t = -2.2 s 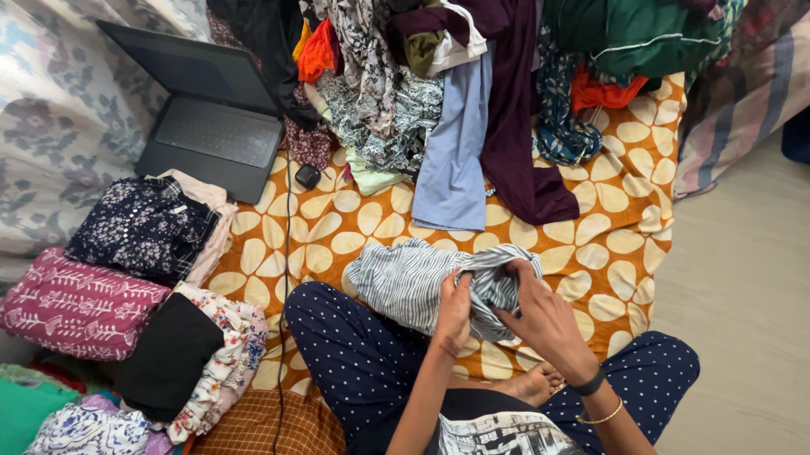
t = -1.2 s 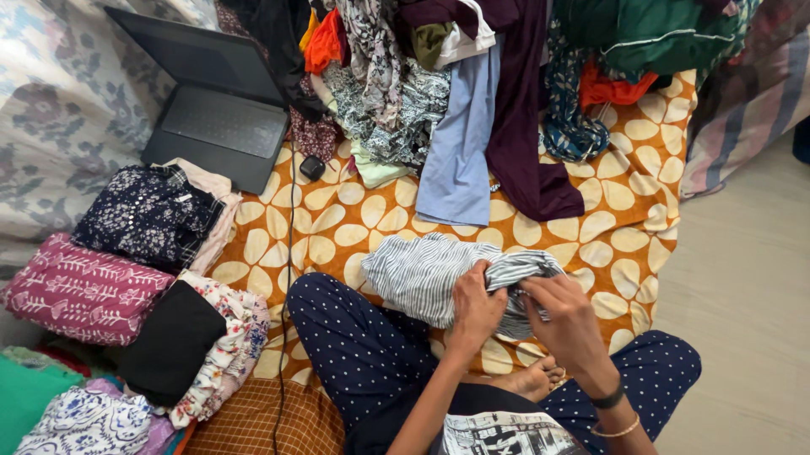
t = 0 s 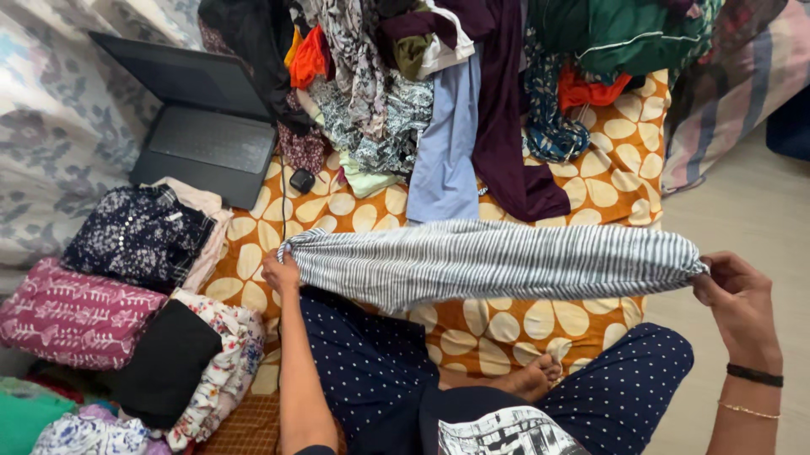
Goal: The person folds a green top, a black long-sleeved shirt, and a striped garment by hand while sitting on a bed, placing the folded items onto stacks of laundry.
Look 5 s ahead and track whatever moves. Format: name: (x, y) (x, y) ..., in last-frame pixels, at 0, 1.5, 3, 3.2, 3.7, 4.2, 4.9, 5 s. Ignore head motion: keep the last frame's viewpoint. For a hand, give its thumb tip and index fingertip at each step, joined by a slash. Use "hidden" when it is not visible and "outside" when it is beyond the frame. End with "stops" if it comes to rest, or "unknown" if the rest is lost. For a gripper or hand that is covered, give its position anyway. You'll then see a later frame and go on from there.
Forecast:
grey and white striped garment: (481, 262) (439, 280) (438, 287) (447, 291) (436, 288) (436, 287) (443, 279) (442, 276)
left hand: (288, 246)/(282, 248) (521, 279)/(511, 276) (516, 276)/(505, 274) (469, 259)/(482, 265) (499, 271)/(500, 289) (475, 284)/(473, 262) (483, 269)/(480, 273) (512, 282)/(506, 287)
right hand: (690, 275)/(692, 272) (532, 303)/(532, 290) (549, 298)/(553, 290) (574, 293)/(575, 292) (544, 312)/(527, 294) (546, 302)/(540, 278) (564, 301)/(567, 283) (550, 301)/(551, 285)

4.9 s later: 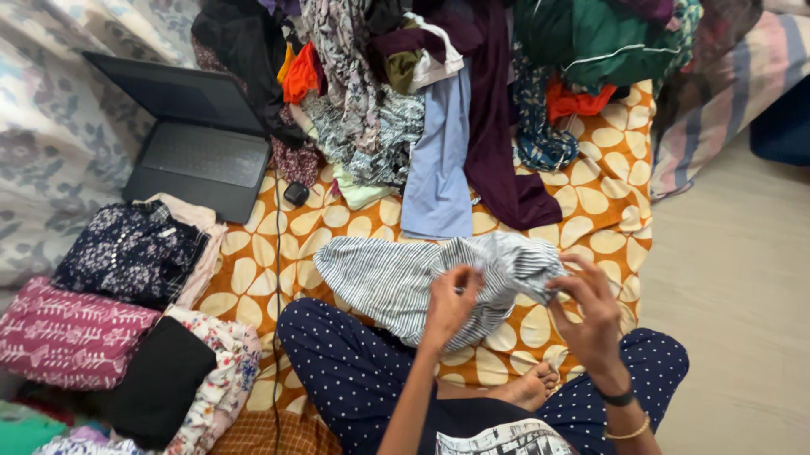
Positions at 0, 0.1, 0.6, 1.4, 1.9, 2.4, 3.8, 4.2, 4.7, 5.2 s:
grey and white striped garment: (433, 281) (431, 277) (430, 283) (437, 284) (436, 284) (446, 282) (528, 274) (516, 271) (505, 276) (515, 277)
left hand: (472, 270)/(469, 274) (500, 281)/(495, 286) (484, 280)/(486, 283) (514, 286)/(509, 273) (515, 285)/(508, 269) (474, 302)/(476, 271) (434, 319)/(406, 280) (398, 288)/(400, 283) (366, 293)/(343, 281) (459, 279)/(458, 280)
right hand: (551, 297)/(553, 280) (538, 298)/(538, 283) (551, 264)/(561, 274) (553, 294)/(560, 280) (542, 333)/(542, 324) (598, 295)/(594, 273) (595, 277)/(583, 268) (591, 247)/(593, 251) (590, 276)/(598, 268) (506, 313)/(516, 299)

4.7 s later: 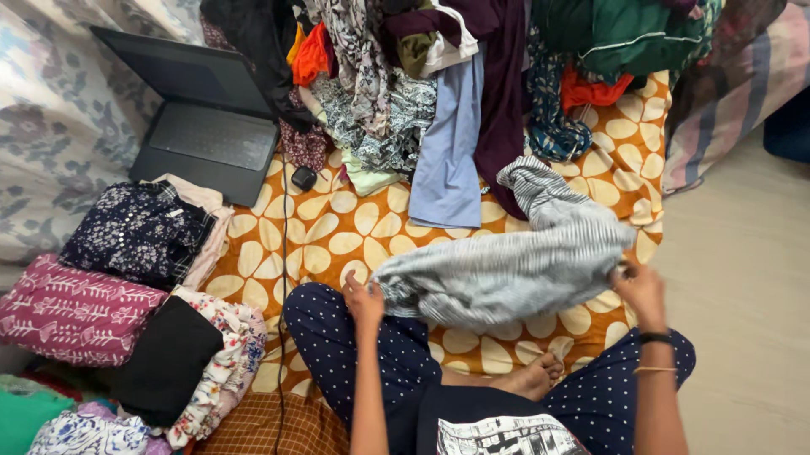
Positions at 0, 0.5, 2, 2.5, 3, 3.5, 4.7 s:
grey and white striped garment: (519, 265) (530, 267) (498, 269) (504, 268) (498, 269) (501, 268) (487, 278)
left hand: (378, 278)/(355, 265) (472, 267)/(471, 269) (407, 216)/(406, 223) (439, 250)/(422, 233) (438, 297)/(440, 295) (466, 289)/(450, 275) (448, 274)/(450, 264)
right hand: (606, 268)/(615, 261) (519, 303)/(530, 289) (532, 312)/(526, 298) (499, 297)/(490, 285) (499, 292)/(497, 282) (522, 277)/(522, 267) (509, 291)/(508, 271)

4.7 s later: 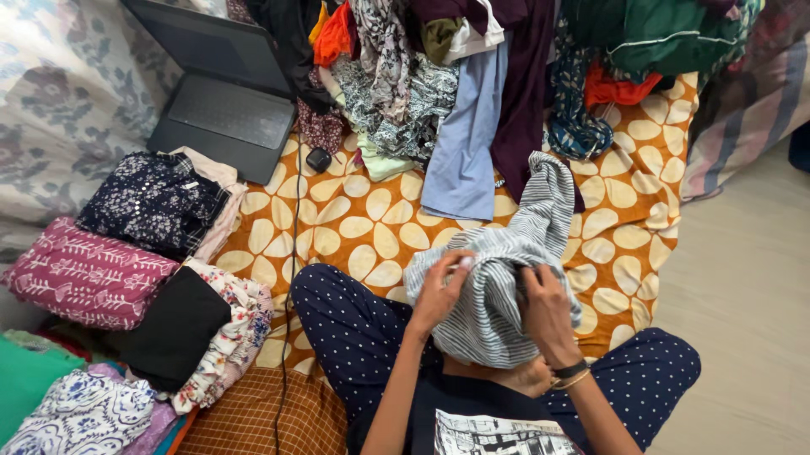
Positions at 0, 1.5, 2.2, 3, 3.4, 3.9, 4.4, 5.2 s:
grey and white striped garment: (500, 276) (514, 279) (488, 292) (480, 302) (485, 294) (484, 289) (494, 286) (481, 282)
left hand: (461, 268)/(463, 259) (381, 227)/(370, 229) (502, 292)/(494, 284) (495, 283)/(486, 275) (473, 262)/(458, 264) (519, 308)/(510, 296) (472, 271)/(479, 273) (499, 295)/(499, 297)
right hand: (522, 289)/(522, 270) (673, 311)/(677, 298) (540, 300)/(540, 286) (523, 326)/(528, 314) (569, 295)/(566, 293) (557, 285)/(564, 275) (554, 324)/(556, 315) (529, 327)/(524, 317)

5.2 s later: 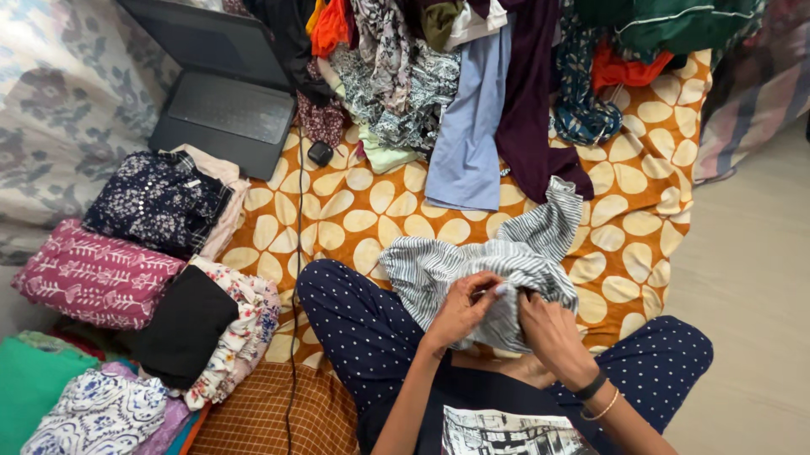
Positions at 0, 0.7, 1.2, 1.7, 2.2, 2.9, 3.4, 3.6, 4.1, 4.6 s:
grey and white striped garment: (483, 272) (486, 295) (490, 263) (448, 252) (447, 256) (448, 255) (454, 261) (452, 258) stops
left hand: (501, 284)/(502, 286) (390, 255)/(379, 249) (326, 225)/(314, 227) (503, 281)/(487, 265) (470, 266)/(480, 262) (493, 272)/(490, 279) (505, 320)/(495, 287) (506, 296)/(489, 274) (482, 272)/(491, 274) (485, 276)/(492, 273)
right hand: (534, 315)/(528, 306) (577, 332)/(561, 334) (682, 294)/(669, 294) (499, 321)/(497, 305) (528, 327)/(530, 312) (520, 289)/(525, 279) (566, 254)/(564, 261) (552, 260)/(548, 259) (514, 316)/(520, 281) (518, 300)/(514, 286)

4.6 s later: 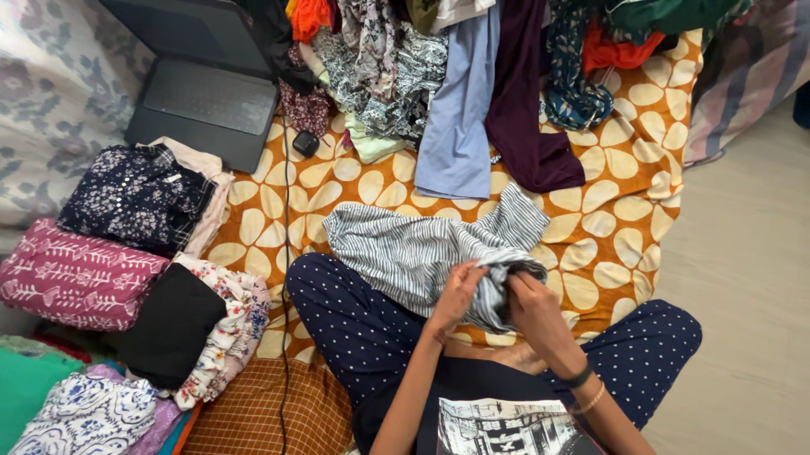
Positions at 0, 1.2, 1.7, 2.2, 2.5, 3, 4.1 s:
grey and white striped garment: (439, 253) (468, 272) (485, 257) (454, 250) (424, 248) (429, 245) (438, 247)
left hand: (478, 269)/(485, 266) (387, 259)/(383, 247) (312, 211)/(317, 212) (399, 240)/(378, 225) (509, 281)/(501, 267) (503, 289)/(490, 255) (499, 262)/(501, 263)
right hand: (512, 294)/(508, 280) (573, 306)/(558, 301) (696, 263)/(676, 258) (616, 273)/(618, 258) (519, 288)/(523, 267) (528, 279)/(542, 257) (544, 289)/(545, 275)

